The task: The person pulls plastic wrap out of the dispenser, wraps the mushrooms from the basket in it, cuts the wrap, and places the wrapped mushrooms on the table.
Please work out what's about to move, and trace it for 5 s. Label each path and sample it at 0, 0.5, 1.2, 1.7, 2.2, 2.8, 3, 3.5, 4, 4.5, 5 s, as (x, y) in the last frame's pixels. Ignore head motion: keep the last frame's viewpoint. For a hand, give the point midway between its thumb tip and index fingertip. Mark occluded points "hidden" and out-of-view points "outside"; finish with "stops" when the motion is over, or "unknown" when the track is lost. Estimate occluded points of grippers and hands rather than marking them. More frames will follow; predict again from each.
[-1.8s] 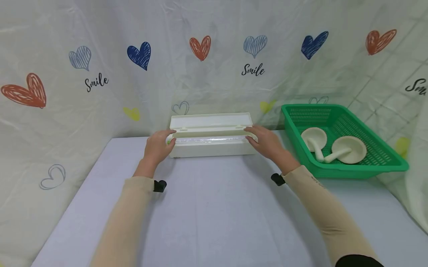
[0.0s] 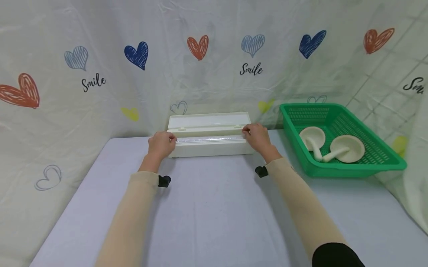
left hand: (180, 140) (179, 141) (175, 145) (182, 139) (192, 138) (201, 140) (202, 139) (202, 139) (201, 138) (204, 139) (212, 138)

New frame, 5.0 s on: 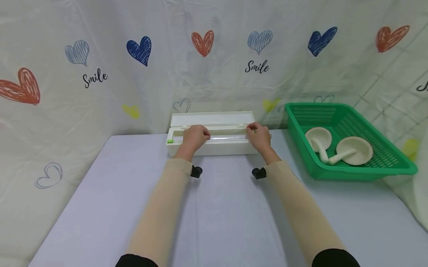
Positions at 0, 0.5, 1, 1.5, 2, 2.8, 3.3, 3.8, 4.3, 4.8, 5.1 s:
clear plastic wrap: (219, 133) (219, 132) (219, 131) (217, 134) (216, 134) (216, 133) (216, 131) (214, 130) (213, 129) stops
left hand: (215, 137) (215, 132) (205, 136) (191, 138) (187, 136) (189, 133) (187, 132) (186, 128) (183, 126) (181, 122) (182, 120)
right hand: (253, 128) (254, 128) (257, 127) (253, 131) (253, 131) (254, 129) (254, 126) (256, 125) (255, 122) (256, 121) (258, 119)

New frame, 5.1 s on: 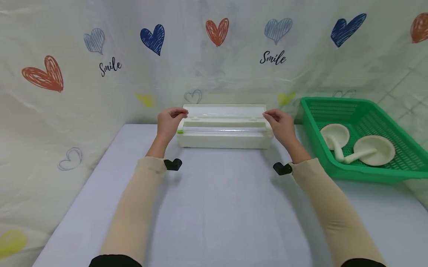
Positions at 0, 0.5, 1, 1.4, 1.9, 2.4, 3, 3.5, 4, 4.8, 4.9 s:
left hand: (193, 113) (190, 108) (189, 105) (188, 103) (186, 102) (185, 103) (185, 103) (182, 103) (182, 104) (180, 107) (180, 108)
right hand: (271, 114) (270, 112) (272, 110) (274, 108) (276, 106) (278, 107) (279, 107) (280, 106) (282, 108) (285, 110) (286, 111)

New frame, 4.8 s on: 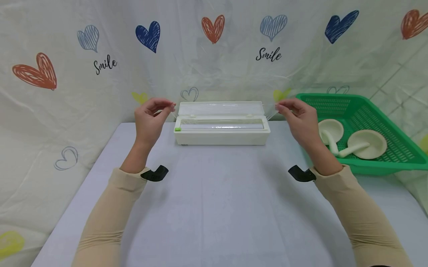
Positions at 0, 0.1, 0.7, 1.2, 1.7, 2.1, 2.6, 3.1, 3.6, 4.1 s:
clear plastic wrap: (225, 114) (225, 114) (225, 119) (225, 130) (227, 143) (225, 150) (223, 154) (222, 157) (224, 158) (226, 157)
left hand: (178, 104) (178, 105) (176, 113) (178, 133) (185, 161) (185, 171) (187, 174) (189, 174) stops
right hand: (282, 106) (283, 106) (286, 112) (289, 130) (287, 156) (283, 172) (273, 184) (269, 187) (274, 185) (281, 178)

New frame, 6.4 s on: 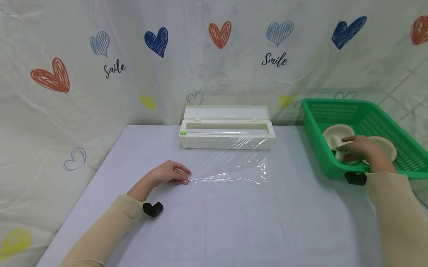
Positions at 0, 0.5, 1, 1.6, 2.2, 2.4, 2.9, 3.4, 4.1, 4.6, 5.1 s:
red-capped toy mushroom: hidden hidden (356, 127) (346, 118) (284, 127) (263, 136) (235, 152) (218, 155) (214, 161) stops

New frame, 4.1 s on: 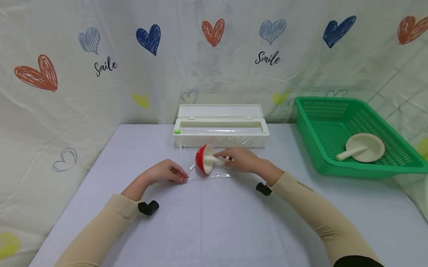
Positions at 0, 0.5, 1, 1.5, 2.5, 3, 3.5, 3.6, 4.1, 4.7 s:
clear plastic wrap: (220, 158) (221, 156) (220, 156) (221, 156) (220, 156) (220, 157) (220, 155) (220, 154) (221, 153) (223, 148)
red-capped toy mushroom: (209, 159) (208, 160) (207, 161) (206, 161) (206, 161) (206, 161) (206, 160) (206, 159) (206, 151) (206, 147)
left hand: (190, 181) (191, 180) (193, 182) (195, 180) (194, 180) (192, 185) (191, 175) (191, 174) (192, 158) (195, 147)
right hand: (226, 162) (226, 163) (234, 165) (255, 180) (259, 187) (255, 186) (256, 176) (257, 176) (258, 170) (260, 152)

